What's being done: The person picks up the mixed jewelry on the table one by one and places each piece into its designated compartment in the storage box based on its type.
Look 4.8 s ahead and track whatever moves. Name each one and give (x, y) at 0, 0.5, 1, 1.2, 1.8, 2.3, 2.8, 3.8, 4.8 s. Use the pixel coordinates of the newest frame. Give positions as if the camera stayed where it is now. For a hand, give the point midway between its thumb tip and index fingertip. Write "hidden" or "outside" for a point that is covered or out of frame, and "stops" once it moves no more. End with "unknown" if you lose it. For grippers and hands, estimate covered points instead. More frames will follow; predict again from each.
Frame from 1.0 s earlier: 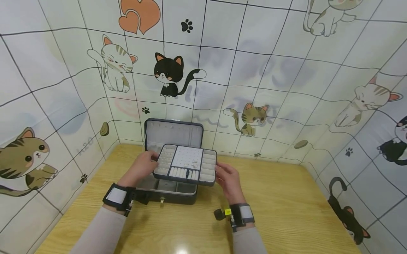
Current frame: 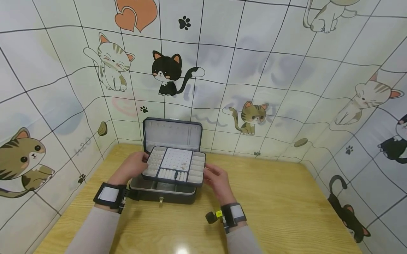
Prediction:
gray jewelry tray with white compartments: (175, 166) (171, 165) (169, 166) (168, 167) (167, 168) (167, 170) (166, 172) stops
left hand: (149, 162) (145, 163) (142, 164) (141, 165) (140, 168) (138, 170) (138, 172) (140, 170) (145, 170)
right hand: (207, 167) (203, 168) (199, 170) (199, 170) (198, 171) (197, 173) stops

